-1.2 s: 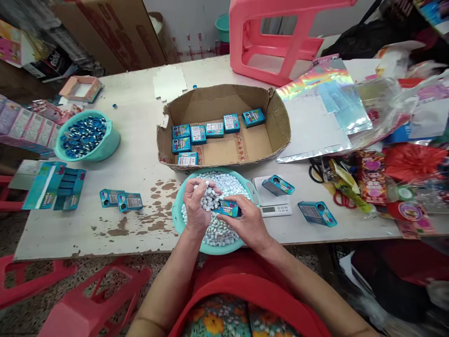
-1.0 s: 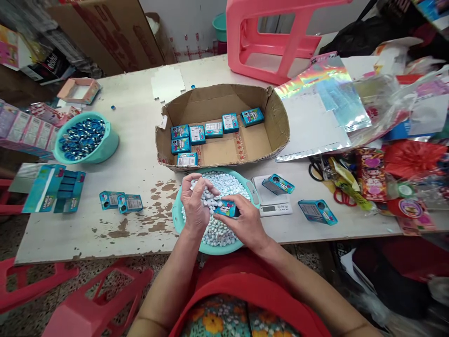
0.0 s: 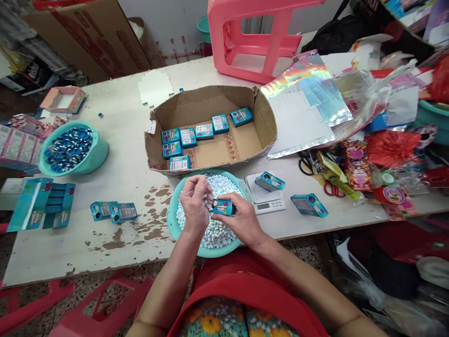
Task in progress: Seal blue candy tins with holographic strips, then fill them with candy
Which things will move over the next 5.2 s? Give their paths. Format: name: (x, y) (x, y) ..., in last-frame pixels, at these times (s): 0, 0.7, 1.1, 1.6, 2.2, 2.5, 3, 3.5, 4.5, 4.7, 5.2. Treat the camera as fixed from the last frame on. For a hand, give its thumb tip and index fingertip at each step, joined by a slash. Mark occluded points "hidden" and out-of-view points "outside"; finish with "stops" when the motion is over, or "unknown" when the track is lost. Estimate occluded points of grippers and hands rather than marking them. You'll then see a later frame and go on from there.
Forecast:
blue candy tin: (222, 207) (233, 206) (225, 207) (226, 212) (300, 224) (304, 219) (309, 216) (313, 215) (245, 203) (239, 206) (230, 206)
left hand: (206, 180)/(207, 182) (218, 194)/(215, 198) (195, 184)/(200, 190) (181, 180)/(187, 191) (272, 177)/(272, 180) (268, 178)/(273, 173) (263, 176)/(263, 175) (240, 191)/(239, 188) (246, 207)/(240, 195) (202, 195)/(222, 196) (204, 195)/(209, 193)
right hand: (211, 217)/(217, 201) (229, 215)/(235, 199) (220, 217)/(227, 202) (219, 228)/(226, 210) (311, 229)/(312, 216) (318, 222)/(319, 211) (324, 219)/(323, 207) (327, 219)/(324, 207) (260, 214)/(259, 198) (241, 217)/(242, 205) (231, 215)/(234, 203)

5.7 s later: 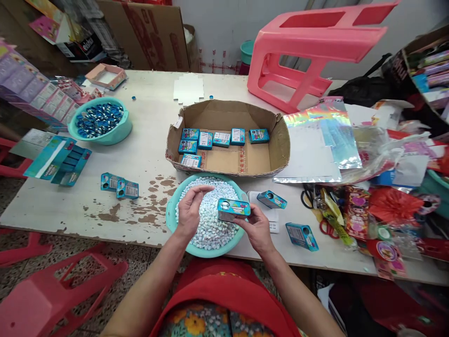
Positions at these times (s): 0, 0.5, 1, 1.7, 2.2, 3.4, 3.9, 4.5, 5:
blue candy tin: (234, 210) (152, 192) (146, 195) (138, 198) stops
blue candy tin: (272, 199) (272, 199) (272, 199) (277, 201) (228, 211) hidden (100, 206) stops
blue candy tin: (302, 236) (302, 236) (302, 236) (302, 236) (302, 236) (300, 232) (276, 208) (274, 206) (242, 208)
left hand: (204, 195)/(211, 188) (174, 195)/(168, 184) unknown
right hand: (232, 219)/(237, 207) (219, 228)/(225, 209) (257, 239)/(255, 236) (277, 204)/(283, 198) (229, 218)/(233, 208) (295, 233)/(318, 238) (274, 212)/(282, 209) (296, 218)/(300, 212) (246, 216)/(250, 205)

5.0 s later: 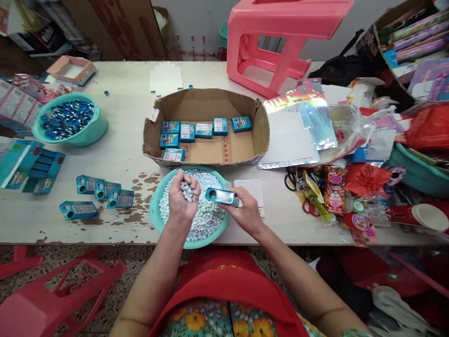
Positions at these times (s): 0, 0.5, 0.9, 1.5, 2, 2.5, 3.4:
blue candy tin: (222, 197) (214, 198) (230, 194) (258, 191) (257, 192) (257, 192) (220, 191)
left hand: (183, 170)/(188, 183) (188, 170)/(196, 182) (196, 165)/(204, 174) (194, 185)/(193, 191) (206, 197)/(203, 193) (203, 196)/(203, 194) (198, 180)/(203, 180)
right hand: (223, 204)/(228, 192) (210, 205)/(215, 193) (233, 201)/(239, 190) (264, 198)/(273, 188) (288, 219)/(288, 216) (272, 210)/(278, 203) (217, 201)/(219, 190)

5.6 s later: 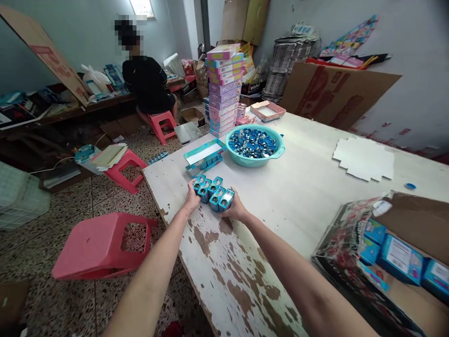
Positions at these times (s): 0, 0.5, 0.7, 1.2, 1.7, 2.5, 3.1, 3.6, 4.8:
blue candy tin: outside outside (437, 269) outside outside outside hidden outside hidden
left hand: (204, 194)/(194, 179) (270, 293)/(259, 261) outside unknown
right hand: (218, 215)/(231, 187) (350, 209)/(348, 193) outside outside unknown

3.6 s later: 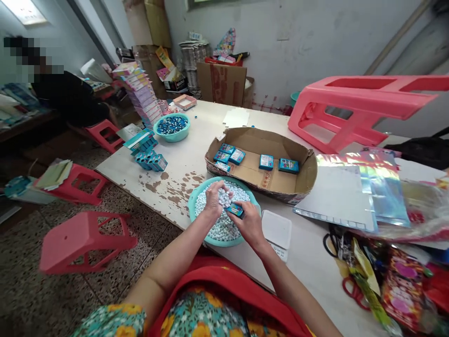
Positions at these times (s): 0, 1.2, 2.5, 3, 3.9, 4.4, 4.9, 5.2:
blue candy tin: (236, 210) hidden (240, 203) (246, 208) (233, 205) (233, 203) (233, 203) (239, 205)
left hand: (225, 181)/(224, 186) (213, 176)/(213, 182) (227, 188)/(226, 188) (229, 188)/(226, 194) (227, 166)/(227, 175) (229, 166)/(228, 174) (237, 173)/(235, 180) (229, 181)/(227, 184)

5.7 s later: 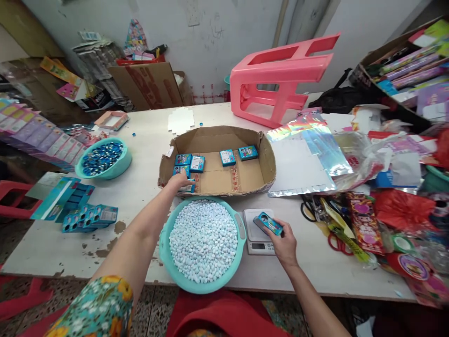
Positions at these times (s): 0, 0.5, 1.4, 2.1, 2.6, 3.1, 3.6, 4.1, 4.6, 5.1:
blue candy tin: (187, 186) (200, 176) (252, 290) (218, 241) (216, 236) (214, 231) (212, 227) (221, 232) (229, 232) (213, 235)
left hand: (196, 176)/(188, 172) (199, 170)/(199, 168) (201, 224)/(191, 218) (182, 220)/(188, 218) unknown
right hand: (266, 226)/(273, 218) (265, 240)/(273, 226) (251, 305)/(252, 289) (208, 261)/(213, 245) unknown

